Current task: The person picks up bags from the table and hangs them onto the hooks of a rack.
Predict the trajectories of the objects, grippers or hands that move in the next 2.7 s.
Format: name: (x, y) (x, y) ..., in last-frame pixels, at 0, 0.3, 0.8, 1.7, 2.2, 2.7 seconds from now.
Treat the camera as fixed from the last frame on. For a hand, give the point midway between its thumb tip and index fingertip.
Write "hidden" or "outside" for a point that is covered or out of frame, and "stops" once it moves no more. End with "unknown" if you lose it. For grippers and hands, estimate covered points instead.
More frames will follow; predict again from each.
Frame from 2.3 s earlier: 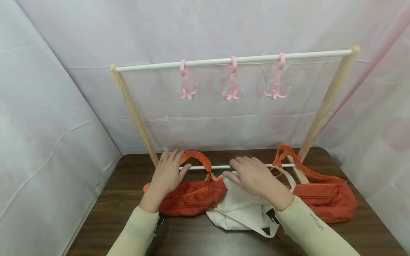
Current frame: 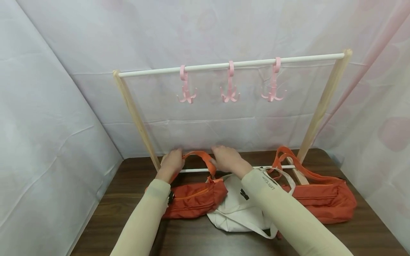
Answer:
left hand: (181, 159) (180, 157) (178, 155) (170, 147) (164, 143) (156, 138)
right hand: (210, 158) (208, 154) (204, 155) (199, 154) (192, 148) (190, 139)

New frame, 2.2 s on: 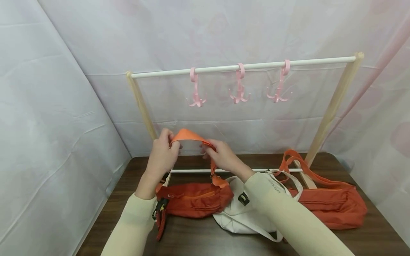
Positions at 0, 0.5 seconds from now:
left hand: (173, 142) (165, 138)
right hand: (199, 148) (198, 139)

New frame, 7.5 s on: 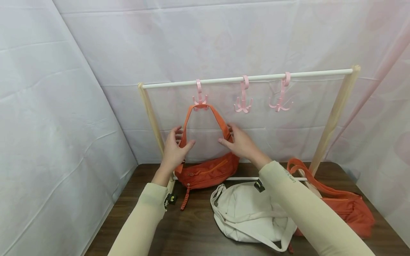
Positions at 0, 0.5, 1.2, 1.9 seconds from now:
right hand: (222, 132) (224, 132) (229, 134) (238, 143)

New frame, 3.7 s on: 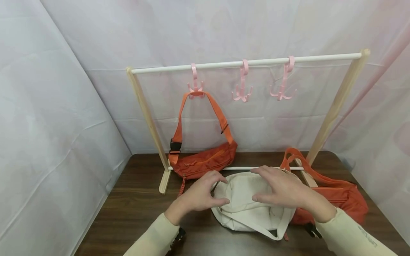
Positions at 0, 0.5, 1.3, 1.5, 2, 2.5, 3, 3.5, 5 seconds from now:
left hand: (228, 194) (235, 209) (235, 217) (235, 217) (234, 215) (233, 206) (227, 193) (221, 183) (213, 165)
right hand: (251, 185) (253, 198) (253, 213) (252, 216) (252, 222) (254, 215) (262, 213) (265, 204) (266, 163)

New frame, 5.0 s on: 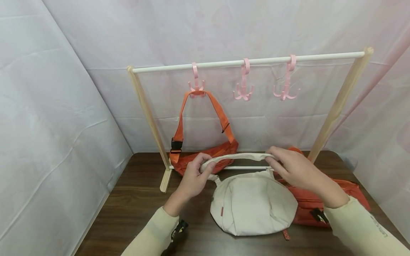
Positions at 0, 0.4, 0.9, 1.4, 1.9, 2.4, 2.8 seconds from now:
cream shoulder bag: (253, 203) (253, 206) (253, 209) (252, 210) (242, 202) (237, 191) (236, 182)
left hand: (213, 165) (213, 159) (208, 148) (207, 140) (205, 127) (204, 114) (204, 103)
right hand: (267, 162) (265, 152) (258, 147) (259, 136) (259, 124) (259, 111) (262, 101)

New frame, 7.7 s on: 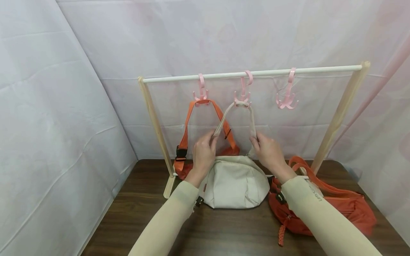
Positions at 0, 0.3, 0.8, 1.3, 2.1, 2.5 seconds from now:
left hand: (216, 134) (213, 135) (212, 138) (212, 141) (214, 148) (216, 154)
right hand: (253, 142) (252, 142) (253, 142) (256, 146) (262, 149) (267, 153)

